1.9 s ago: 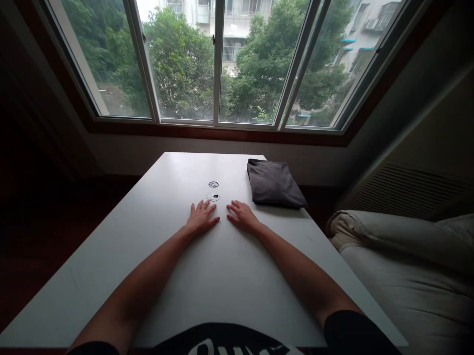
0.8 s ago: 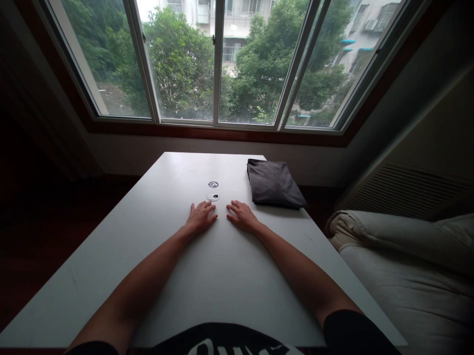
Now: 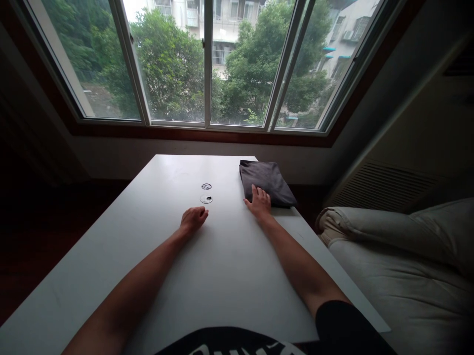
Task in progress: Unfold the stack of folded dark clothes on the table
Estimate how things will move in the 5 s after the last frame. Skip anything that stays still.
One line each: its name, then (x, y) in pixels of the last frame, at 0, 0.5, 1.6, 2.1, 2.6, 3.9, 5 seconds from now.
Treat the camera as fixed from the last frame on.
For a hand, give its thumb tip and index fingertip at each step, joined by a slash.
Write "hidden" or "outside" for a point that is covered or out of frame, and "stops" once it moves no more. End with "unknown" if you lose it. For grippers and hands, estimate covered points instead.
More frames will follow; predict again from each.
dark gray trousers: (267, 182) (267, 183) (226, 213) (226, 221) hidden (175, 243) hidden
left hand: (207, 210)/(203, 219) (207, 212)/(203, 219) (193, 198)/(193, 198) (197, 209)/(201, 206) (164, 179)/(168, 179) (181, 237)/(187, 239) unknown
right hand: (246, 198)/(251, 186) (249, 196)/(254, 192) (205, 251)/(203, 252) (240, 197)/(244, 190) unknown

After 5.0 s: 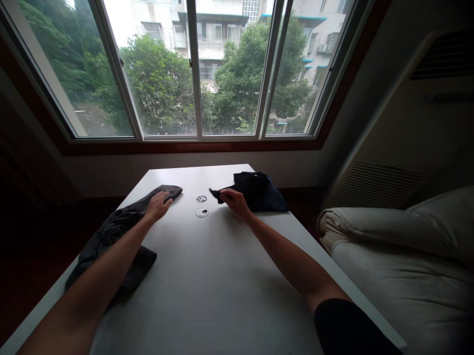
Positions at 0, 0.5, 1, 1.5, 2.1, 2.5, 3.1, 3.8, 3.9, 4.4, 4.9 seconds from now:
black trousers: (250, 192) (180, 278) (149, 282) (122, 253) (109, 259) stops
navy blue trousers: hidden (258, 194) (258, 194) (258, 194) (259, 192) (258, 192) (181, 272) (181, 280) (148, 270) (121, 231) (120, 235)
right hand: (222, 196)/(220, 196) (207, 215)/(210, 212) (190, 203)/(189, 200) (214, 191)/(212, 192) (247, 193)/(247, 193) (252, 192)/(251, 194) (208, 261)/(208, 262) (197, 216)/(200, 213) (189, 195)/(193, 195) (230, 191)/(233, 189) (249, 187)/(248, 186)

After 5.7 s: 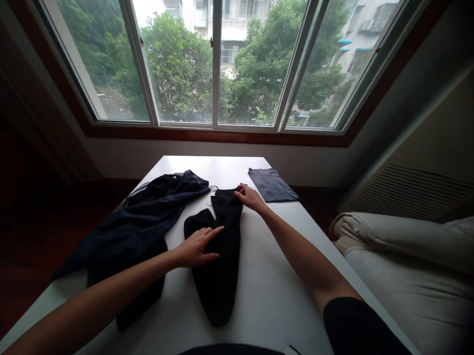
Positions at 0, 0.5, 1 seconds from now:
black trousers: (218, 251) (188, 263) (145, 234)
left hand: (215, 257)/(222, 227) (168, 308)/(200, 271) unknown
right hand: (233, 194)/(235, 192) (218, 195)/(221, 198) (261, 189)/(266, 186)

